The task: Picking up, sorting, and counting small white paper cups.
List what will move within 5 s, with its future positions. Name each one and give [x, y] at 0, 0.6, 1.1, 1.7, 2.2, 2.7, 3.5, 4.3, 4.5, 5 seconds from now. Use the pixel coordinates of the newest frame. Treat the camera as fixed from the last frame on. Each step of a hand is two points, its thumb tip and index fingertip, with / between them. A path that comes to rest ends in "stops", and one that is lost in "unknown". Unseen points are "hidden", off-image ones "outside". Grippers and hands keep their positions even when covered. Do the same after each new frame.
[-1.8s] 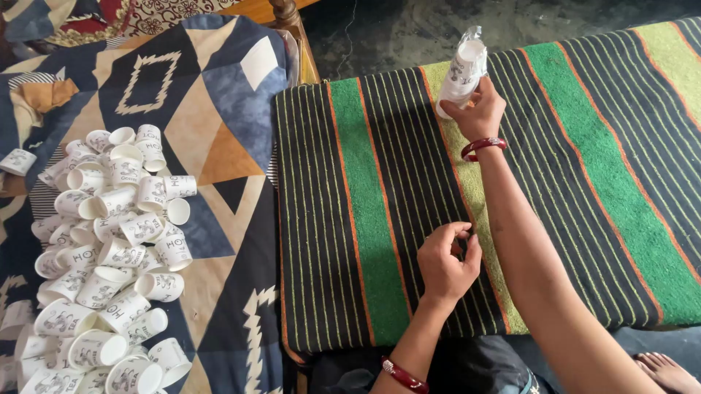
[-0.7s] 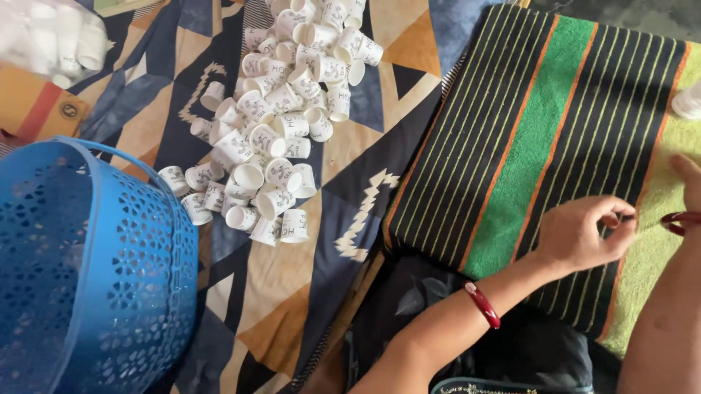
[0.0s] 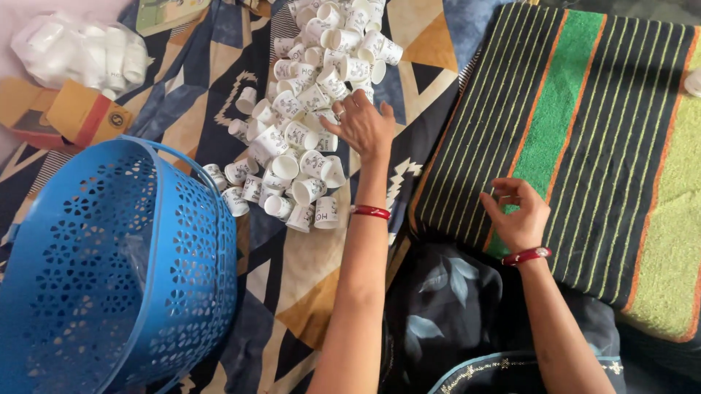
small white paper cup: hidden hidden [467, 128] [519, 174] [521, 175] [522, 175] [522, 175] [522, 175] hidden hidden
small white paper cup: hidden hidden hidden hidden hidden hidden [410, 69] [515, 152] [525, 163] [523, 170]
left hand: [382, 106]/[363, 98] [373, 116]/[362, 100] [463, 140]/[458, 118] [523, 184]/[532, 141] [512, 171]/[512, 137] [359, 83]/[360, 65] [410, 86]/[403, 56] [524, 171]/[508, 139] [531, 180]/[519, 150] [523, 185]/[519, 159]
right hand: [486, 193]/[500, 183] [487, 195]/[500, 184] [518, 193]/[534, 181] [516, 194]/[542, 171] [512, 193]/[531, 174] [516, 193]/[541, 179] [512, 190]/[537, 172] [516, 189]/[538, 167] stops

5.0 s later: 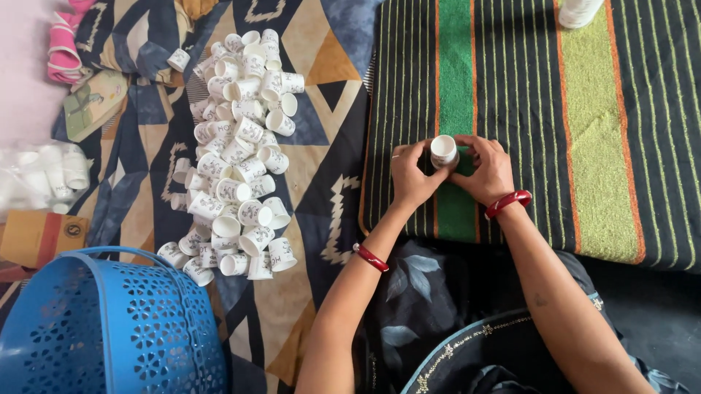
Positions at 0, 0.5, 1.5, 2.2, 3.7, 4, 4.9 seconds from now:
small white paper cup: [280, 123] [280, 123] hidden hidden [434, 152] [433, 154] [428, 148]
left hand: [449, 165]/[435, 143] [437, 174]/[423, 136] [288, 119]/[285, 111] [290, 128]/[283, 116] [442, 161]/[428, 137] [441, 164]/[427, 139] [370, 175]/[359, 159]

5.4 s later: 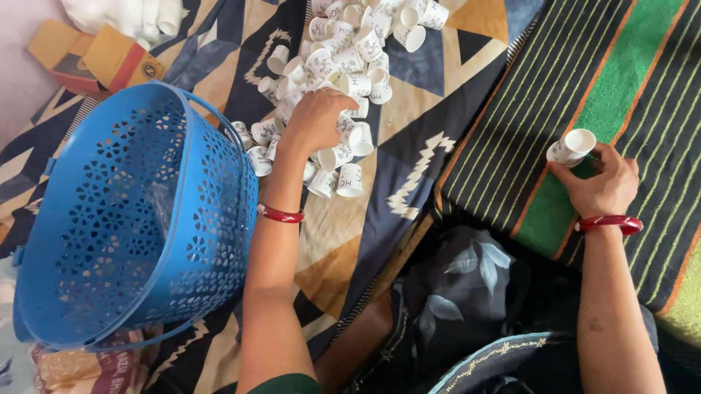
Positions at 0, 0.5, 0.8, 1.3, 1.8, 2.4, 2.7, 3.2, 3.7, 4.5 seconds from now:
small white paper cup: [344, 132] [345, 129] [348, 129] [377, 105] [524, 90] [571, 123] [574, 126] [571, 129] [567, 133] [570, 137]
left hand: [332, 125]/[352, 110] [331, 131]/[353, 116] [331, 131]/[354, 122] [369, 119]/[379, 94] [524, 109]/[519, 75] [573, 138]/[567, 104] [575, 141]/[569, 107] [573, 147]/[569, 113] [569, 149]/[565, 117] [520, 129]/[513, 106]
right hand: [555, 171]/[584, 155] [555, 169]/[585, 153] [554, 169]/[584, 151] [553, 166]/[588, 148] [545, 166]/[581, 142] [541, 164]/[578, 139] [542, 162]/[578, 140] [542, 162]/[578, 140] [547, 158]/[578, 136] [553, 164]/[584, 147]

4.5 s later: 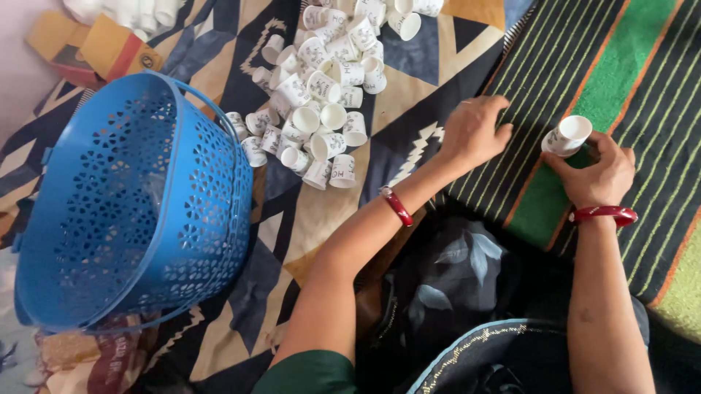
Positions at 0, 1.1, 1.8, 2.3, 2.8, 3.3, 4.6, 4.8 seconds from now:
small white paper cup: [328, 146] hidden [560, 88] [581, 116] [573, 130] [567, 130] [563, 136] [563, 136]
left hand: [514, 126]/[507, 102] [366, 127]/[345, 105] [554, 105]/[540, 77] [573, 133]/[562, 103] [568, 145]/[559, 116] [565, 146]/[555, 119] [426, 19]/[383, 25] [422, 18]/[379, 25]

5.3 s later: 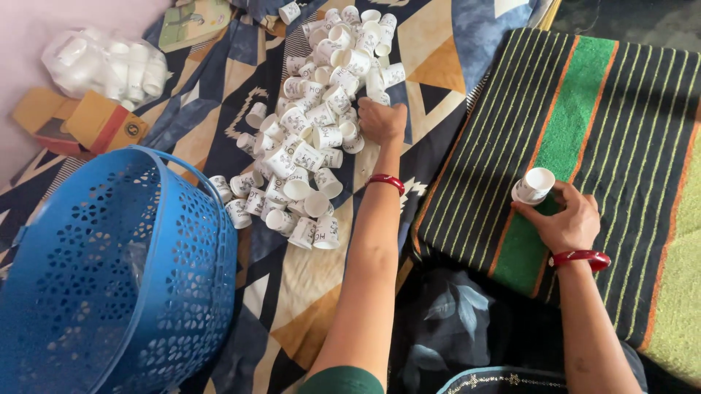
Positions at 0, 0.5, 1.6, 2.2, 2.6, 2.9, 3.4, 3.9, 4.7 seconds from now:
small white paper cup: [379, 100] [438, 127] [526, 168] [519, 176] [519, 179] [528, 177] stops
small white paper cup: hidden hidden hidden hidden hidden hidden hidden [349, 118] [383, 146]
left hand: [394, 106]/[370, 104] [450, 141]/[428, 119] [539, 185]/[527, 153] [531, 192]/[524, 162] [528, 195]/[514, 160] [413, 138]/[406, 121] [344, 132]/[343, 126] [358, 129]/[347, 115] [378, 145]/[372, 132]
right hand: [516, 209]/[548, 189] [513, 203]/[545, 180] [510, 199]/[539, 179] [514, 201]/[538, 177] [513, 202]/[534, 180] [504, 209]/[538, 185] [504, 212]/[539, 186] [506, 211]/[541, 185] [393, 154]/[391, 157]

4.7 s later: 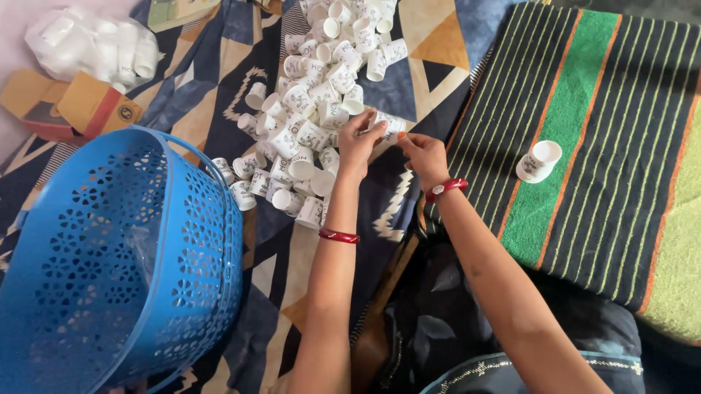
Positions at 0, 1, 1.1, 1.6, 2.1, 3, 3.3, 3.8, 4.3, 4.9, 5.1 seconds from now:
small white paper cup: [389, 125] [413, 126] [415, 127] [437, 134] [508, 119] [548, 140] stops
small white paper cup: [369, 119] [367, 123] [365, 124] [376, 115] [376, 115] [376, 115] [376, 115] [376, 115] [378, 118] [387, 109] [411, 100]
left hand: [384, 124]/[377, 110] [376, 133]/[359, 110] [376, 134]/[356, 109] [437, 138]/[429, 123] [513, 122]/[502, 106] [556, 150]/[551, 122] [555, 150]/[547, 122] [451, 116]/[456, 98] [368, 115]/[378, 100] [382, 116]/[387, 94] [414, 110]/[413, 81]
right hand: [400, 133]/[398, 137] [426, 131]/[422, 136] [428, 132]/[423, 137] [453, 147]/[446, 151] [539, 183]/[573, 171] [536, 175]/[568, 161] [536, 174]/[569, 160] [536, 176]/[568, 163] stops

